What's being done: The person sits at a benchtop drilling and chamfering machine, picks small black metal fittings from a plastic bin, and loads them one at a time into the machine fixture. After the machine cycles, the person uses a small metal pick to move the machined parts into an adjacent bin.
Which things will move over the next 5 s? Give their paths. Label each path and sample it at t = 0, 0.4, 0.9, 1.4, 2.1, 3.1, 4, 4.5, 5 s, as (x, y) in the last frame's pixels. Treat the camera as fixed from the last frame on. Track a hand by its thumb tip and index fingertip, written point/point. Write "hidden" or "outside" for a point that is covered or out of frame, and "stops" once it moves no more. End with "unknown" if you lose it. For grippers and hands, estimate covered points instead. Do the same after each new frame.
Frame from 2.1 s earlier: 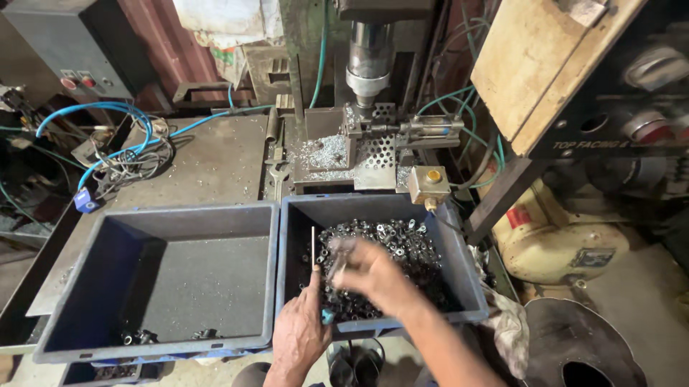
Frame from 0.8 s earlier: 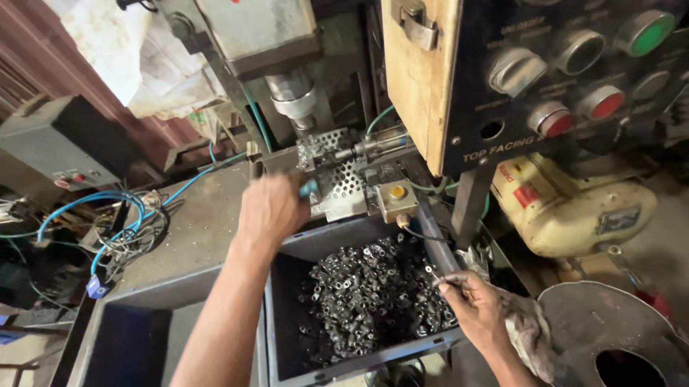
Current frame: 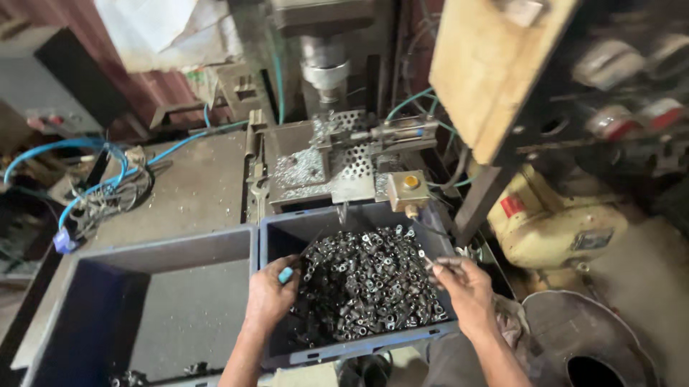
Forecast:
metal pick with teal handle: (291, 269) (301, 264) (302, 258) (301, 267) (192, 296) (233, 323) (197, 330) (192, 317) (154, 353)
small black metal fitting: (433, 263) (354, 168) (349, 143) (340, 138) stops
small black metal fitting: (196, 369) (196, 369) (196, 369) (196, 369) hidden hidden hidden hidden (204, 356)
left hand: (298, 268)/(296, 256) (299, 272)/(300, 255) (302, 269)/(302, 254) (301, 270)/(301, 253) (199, 303)/(196, 300) (241, 359)/(244, 355) (203, 369)/(195, 366) (216, 350)/(207, 344) (211, 372)/(210, 361)
right hand: (437, 269)/(436, 262) (365, 171)/(364, 168) (353, 139)/(354, 140) (405, 196)/(416, 180) (390, 297)/(393, 275) (382, 305)/(387, 282) (381, 306)/(386, 284) (383, 303)/(391, 274) (386, 279)/(392, 243)

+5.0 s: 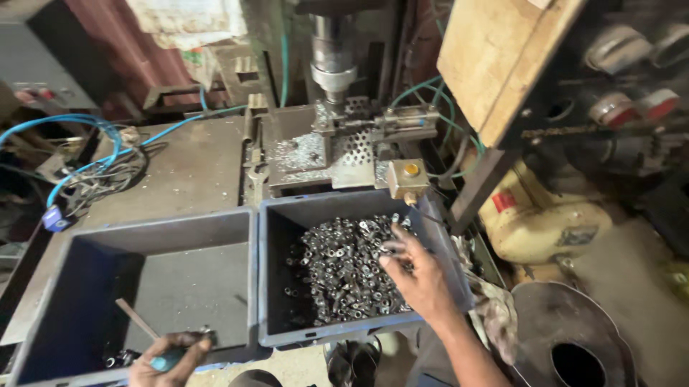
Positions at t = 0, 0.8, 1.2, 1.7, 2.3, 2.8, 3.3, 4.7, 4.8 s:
metal pick with teal handle: (148, 333) (306, 284) (307, 262) (333, 136) (289, 243) (300, 242) (302, 240) (168, 266) (133, 269)
small black metal fitting: (198, 338) (347, 303) (445, 250) (435, 249) (428, 240) (346, 138) (339, 120) stops
left hand: (205, 354)/(204, 343) (338, 314)/(329, 290) (314, 269)/(311, 244) (315, 138)/(316, 138) (294, 248)/(291, 235) (298, 253)/(298, 233) (299, 251)/(298, 232) (164, 275)/(165, 253) (129, 293)/(137, 281)
right hand: (383, 263)/(390, 229) (357, 310)/(355, 292) (430, 258)/(432, 245) (427, 265)/(431, 257) (427, 243)/(425, 238) (362, 138)/(364, 139) (356, 133)/(357, 129) (380, 282)/(402, 243) (379, 283)/(400, 245)

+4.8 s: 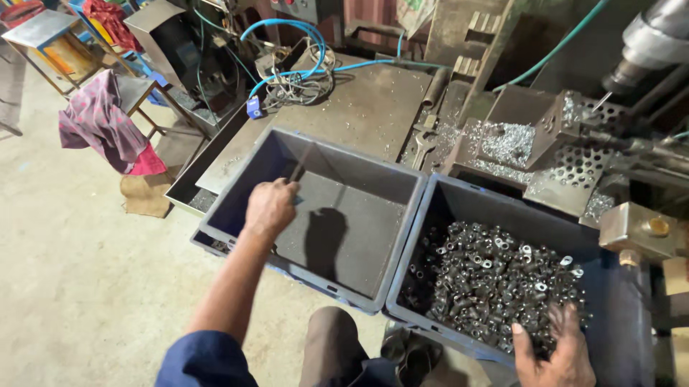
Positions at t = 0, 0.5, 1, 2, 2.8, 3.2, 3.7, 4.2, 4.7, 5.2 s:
metal pick with teal handle: (296, 181) (268, 203) (278, 188) (444, 250) (442, 243) (449, 273) (446, 276) (514, 180) (584, 144) (561, 141)
small black metal fitting: hidden hidden hidden (606, 326) hidden hidden (638, 329) (610, 338) (592, 331) (599, 328)
left hand: (286, 199)/(294, 191) (278, 225)/(269, 224) (279, 207)/(279, 211) (446, 291)/(451, 273) (436, 294)/(440, 233) (440, 293)/(450, 257) (441, 288)/(453, 259) (514, 194)/(521, 172) (559, 140)/(555, 135) (551, 151)/(543, 142)
right hand: (515, 326)/(569, 304) (513, 327)/(537, 310) (516, 322)/(534, 304) (610, 297)/(609, 287) (617, 301)/(619, 297) (615, 299)/(618, 295) (603, 302)/(606, 298) (586, 338)/(588, 329) (578, 342)/(581, 331) (583, 336)/(584, 327)

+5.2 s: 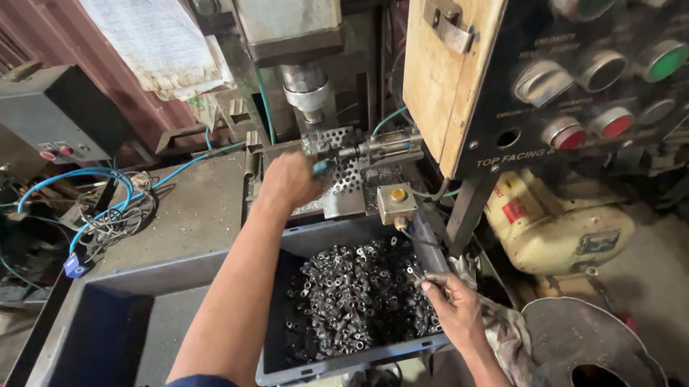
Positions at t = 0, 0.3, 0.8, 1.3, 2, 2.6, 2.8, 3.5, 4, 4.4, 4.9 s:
metal pick with teal handle: (322, 166) (284, 283) (293, 294) (294, 293) (202, 304) (139, 354) (152, 350) (277, 306) (298, 300) stops
small black metal fitting: (420, 277) (423, 270) (341, 177) (329, 158) stops
small black metal fitting: outside outside outside outside outside (203, 367) (227, 358) (323, 318) (369, 303) (443, 266) (445, 271)
left hand: (318, 176)/(313, 172) (292, 280)/(291, 266) (293, 296)/(295, 277) (294, 294)/(295, 277) (212, 303)/(202, 284) (158, 368)/(158, 367) (158, 370)/(157, 366) (309, 319)/(305, 317) (335, 319)/(326, 324) (318, 319)/(315, 307) (311, 325)/(286, 284)
right hand: (426, 287)/(425, 280) (419, 273)/(419, 266) (349, 171)/(349, 171) (342, 159)/(342, 158) (438, 262)/(451, 245) (457, 287)/(468, 279) (456, 290)/(467, 282) (342, 328)/(336, 297) (387, 304)/(385, 292) (466, 264)/(472, 257) (465, 270)/(463, 263)

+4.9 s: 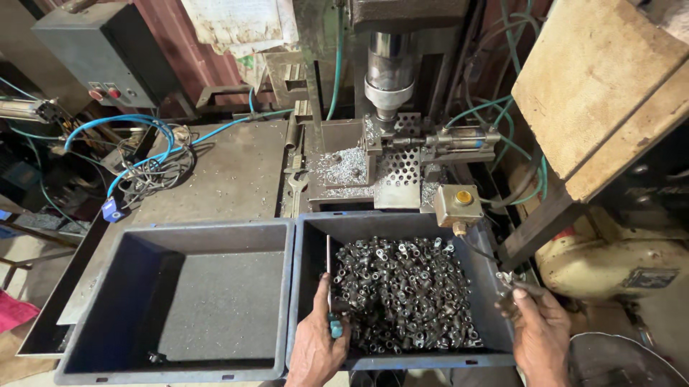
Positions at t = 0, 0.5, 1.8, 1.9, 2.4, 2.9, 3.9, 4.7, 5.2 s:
metal pick with teal handle: (329, 292) (334, 308) (384, 147) (378, 145) (329, 284) (335, 272) (259, 269) (157, 318) (153, 313)
small black metal fitting: (508, 296) (502, 289) (478, 291) (479, 290) (425, 230) (399, 153) hidden (394, 145) (394, 145)
left hand: (343, 321)/(323, 273) (340, 314)/(336, 294) (367, 161)/(364, 152) (369, 158)/(358, 150) (325, 289)/(330, 269) (330, 290)/(333, 267) (279, 259)/(275, 246) (180, 340)/(177, 338) (170, 333)/(165, 330)
right hand: (517, 293)/(516, 284) (501, 291)/(501, 283) (475, 302)/(476, 290) (478, 298)/(478, 288) (437, 229)/(433, 219) (410, 150)/(412, 151) (455, 225)/(474, 200) (456, 310)/(464, 292) (450, 316)/(459, 298)

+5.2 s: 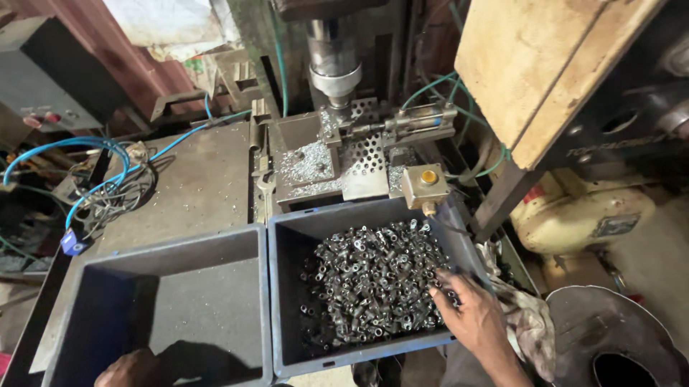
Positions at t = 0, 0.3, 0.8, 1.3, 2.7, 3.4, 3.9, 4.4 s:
metal pick with teal handle: (134, 341) (131, 338) (210, 314) (326, 315) (318, 277) (308, 224) (349, 142) (304, 268)
small black metal fitting: hidden hidden (235, 322) (371, 320) hidden (478, 266) (459, 265) (459, 247)
left hand: (156, 357)/(151, 355) (152, 360)/(146, 357) (244, 320)/(240, 316) (361, 317)/(363, 318) (332, 327)/(314, 273) (318, 224)/(314, 211) (334, 151)/(328, 147) (315, 263)/(314, 249)
right hand: (434, 292)/(440, 273) (433, 290)/(438, 270) (403, 300)/(401, 275) (374, 329)/(365, 306) unknown

